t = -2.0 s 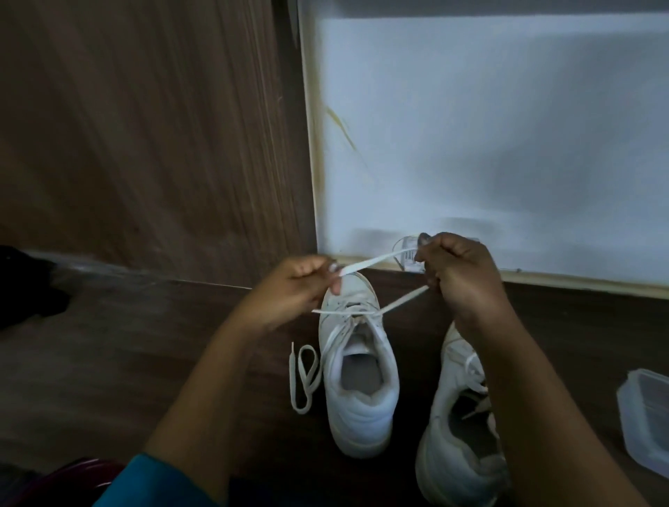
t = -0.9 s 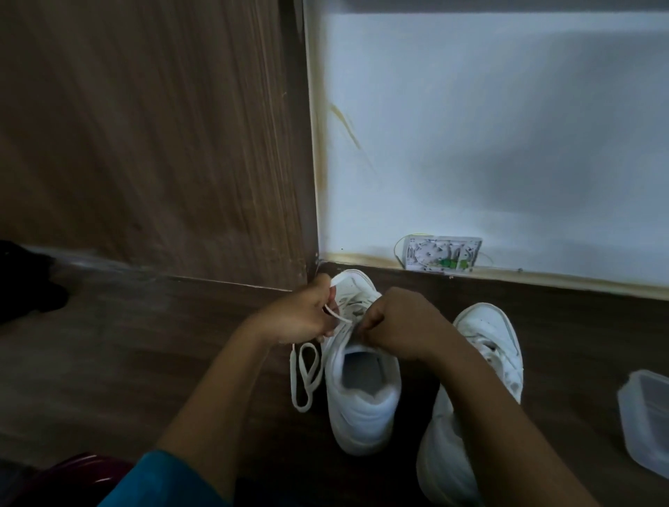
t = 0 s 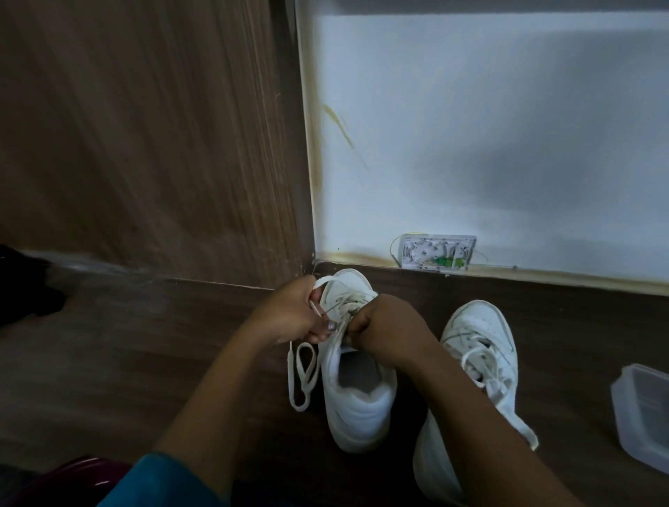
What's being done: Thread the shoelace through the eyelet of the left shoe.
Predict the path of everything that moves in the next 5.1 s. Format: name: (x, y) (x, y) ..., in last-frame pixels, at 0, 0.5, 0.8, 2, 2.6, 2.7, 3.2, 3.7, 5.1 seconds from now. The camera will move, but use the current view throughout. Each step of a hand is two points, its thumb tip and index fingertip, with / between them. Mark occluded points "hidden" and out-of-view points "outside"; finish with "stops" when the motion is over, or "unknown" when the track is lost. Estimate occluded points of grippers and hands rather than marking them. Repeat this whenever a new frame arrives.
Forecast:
flat white shoelace: (338, 307) (335, 308) (337, 308) (354, 308) (349, 305) (362, 308) (396, 346) (362, 345) (330, 301)
left hand: (330, 330)/(321, 303) (328, 326)/(319, 299) (329, 322)/(313, 299) (343, 325)/(353, 316) (360, 296)/(375, 288) (360, 334)/(377, 318) (350, 343)/(352, 296) (352, 340)/(353, 307) (352, 239)/(354, 260)
right hand: (346, 329)/(346, 330) (349, 341)/(340, 336) (345, 341)/(339, 336) (371, 297)/(374, 299) (355, 305)/(352, 318) (358, 307)/(367, 318) (467, 361)/(479, 394) (398, 307)/(406, 313) (312, 306)/(312, 312)

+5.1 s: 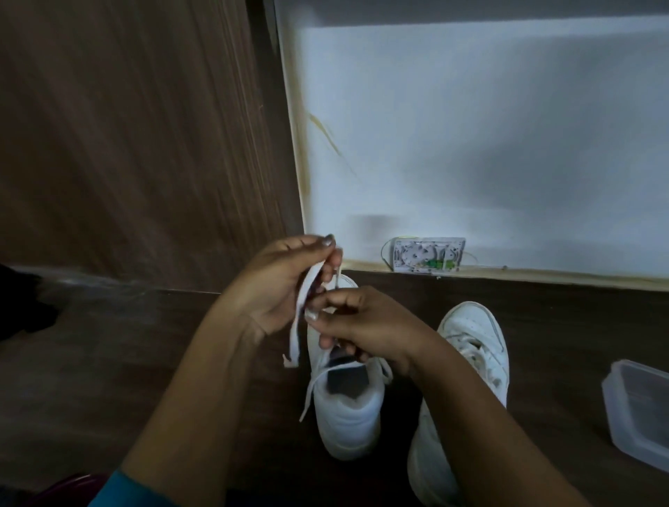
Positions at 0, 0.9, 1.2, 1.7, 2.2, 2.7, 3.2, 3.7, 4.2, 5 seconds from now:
flat white shoelace: (317, 308) (352, 328) (358, 332) (360, 335) (361, 335) (361, 335) (357, 327) (339, 323) (349, 321) (359, 328)
left hand: (337, 246)/(339, 267) (347, 310)/(334, 297) (344, 329)/(350, 334) (350, 345)/(360, 331) (355, 344)/(350, 349) (353, 339)/(350, 341) (352, 338)/(353, 348) (293, 223)/(301, 246) (354, 351)/(364, 326) (341, 318)/(338, 308)
right hand: (300, 314)/(301, 320) (380, 289)/(368, 325) (366, 322)/(362, 326) (372, 326)/(358, 328) (371, 329)/(362, 328) (366, 325)/(359, 326) (355, 346)/(364, 329) (353, 342)/(339, 327) (349, 300)/(351, 300) (405, 271)/(394, 273)

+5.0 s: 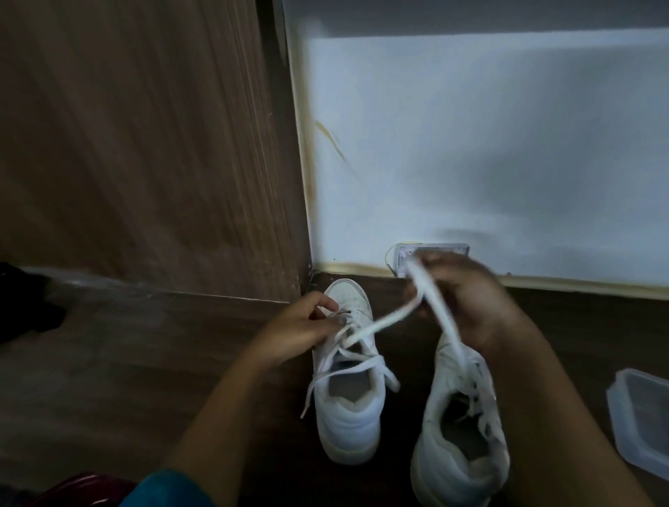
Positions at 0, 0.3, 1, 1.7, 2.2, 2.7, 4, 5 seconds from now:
flat white shoelace: (364, 332) (351, 339) (348, 341) (348, 341) (349, 341) (347, 341) stops
white sneaker: (461, 416) (458, 403) stops
left hand: (345, 322)/(343, 312) (338, 307)/(338, 317) (329, 311)/(334, 316) (333, 322)/(340, 317) (333, 318)/(337, 322) (329, 317)/(332, 322) (338, 326)/(345, 330) (332, 318)/(334, 325)
right hand: (409, 276)/(399, 278) (373, 308)/(364, 310) (360, 308)/(358, 307) (363, 314)/(355, 311) (361, 315)/(355, 315) (367, 321)/(357, 320) (364, 325)/(349, 321) (368, 316)/(365, 325)

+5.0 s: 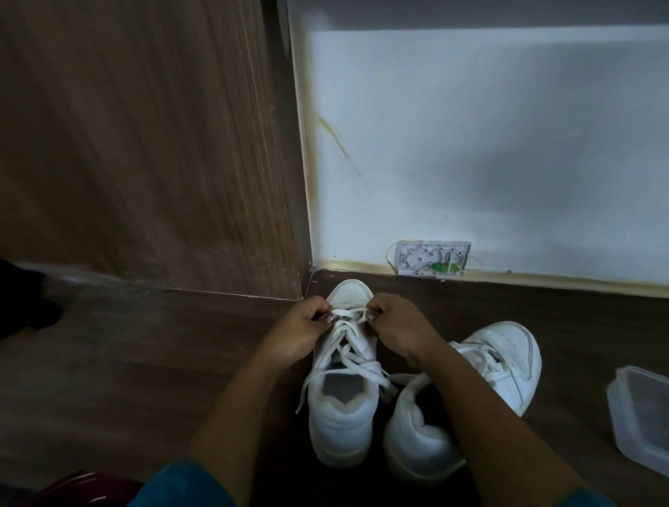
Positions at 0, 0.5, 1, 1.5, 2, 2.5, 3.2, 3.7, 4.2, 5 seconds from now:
flat white shoelace: (346, 338) (346, 337) (344, 343) (344, 341) (345, 340) (347, 338) (347, 339) (352, 349) (344, 350) (361, 357)
left hand: (334, 316)/(337, 323) (334, 315)/(337, 322) (336, 326)/(341, 330) (334, 329)/(336, 331) (335, 342)/(339, 330) (330, 330)/(337, 327) (337, 347)/(335, 335) (336, 345)/(355, 338) (344, 368)/(354, 366) (338, 352)/(353, 354)
right hand: (370, 313)/(367, 323) (368, 315)/(366, 322) (353, 329)/(342, 328) (359, 329)/(347, 326) (361, 325)/(353, 326) (360, 337)/(350, 332) (354, 342)/(361, 339) (350, 346)/(363, 337) (353, 341)/(333, 340) (368, 346)/(358, 353)

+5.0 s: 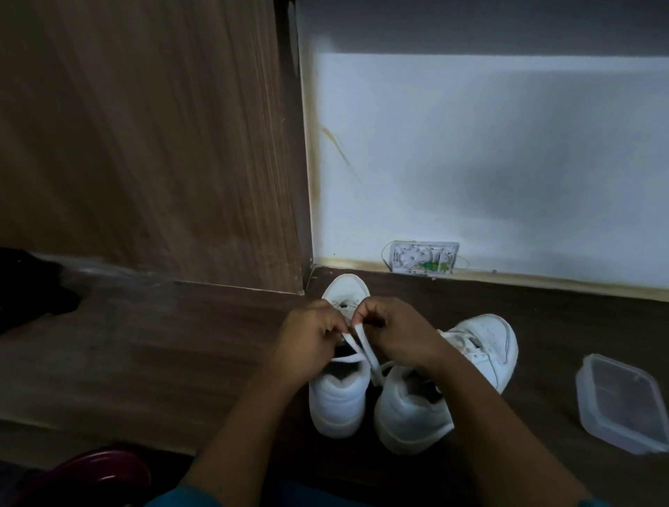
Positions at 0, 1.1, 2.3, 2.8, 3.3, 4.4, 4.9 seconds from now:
flat white shoelace: (355, 339) (349, 309) (362, 316) (346, 317) (342, 327) (354, 328) (358, 329)
left hand: (335, 335)/(348, 337) (353, 298)/(359, 280) (358, 302)/(353, 300) (356, 296)/(330, 299) (348, 293)/(325, 299) (286, 339)/(282, 349) (343, 345)/(345, 324)
right hand: (362, 330)/(353, 333) (339, 284)/(333, 276) (367, 272)/(368, 263) (390, 254)/(402, 252) (342, 317)/(333, 303) (444, 302)/(443, 297) (426, 270)/(433, 277)

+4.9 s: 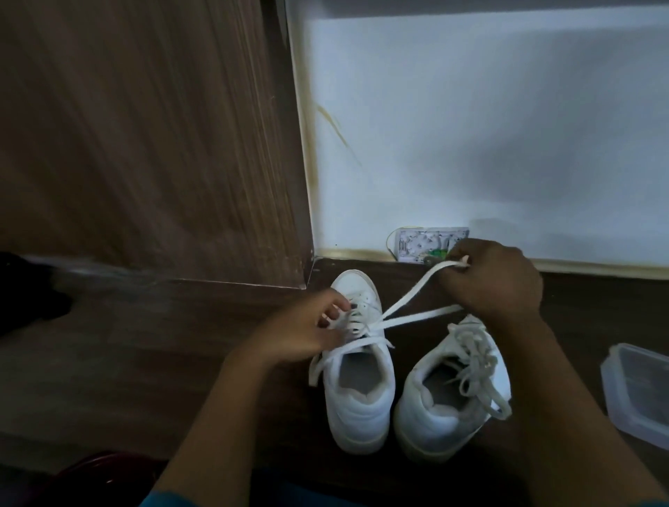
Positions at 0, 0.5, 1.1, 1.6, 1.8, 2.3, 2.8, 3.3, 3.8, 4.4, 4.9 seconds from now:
flat white shoelace: (364, 326) (355, 321) (353, 329) (357, 329) (358, 325) (357, 314) (355, 315) (355, 321) (357, 333) (364, 320) (398, 317)
left hand: (348, 344)/(350, 321) (334, 317)/(340, 320) (346, 321)/(337, 332) (344, 322)/(340, 333) (353, 297)/(354, 306) (355, 301)/(369, 284) (358, 302)/(347, 296) (354, 305)/(353, 299) (346, 295)/(342, 278) (354, 245)/(351, 271) (393, 160)/(371, 143)
right hand: (437, 260)/(444, 266) (471, 277)/(482, 269) (381, 329)/(385, 337) (379, 330)/(385, 336) (371, 296)/(378, 305) (360, 300)/(341, 284) (357, 304)/(350, 296) (359, 298)/(354, 296) (399, 298)/(383, 286) (388, 225)/(419, 263) (462, 157)/(472, 166)

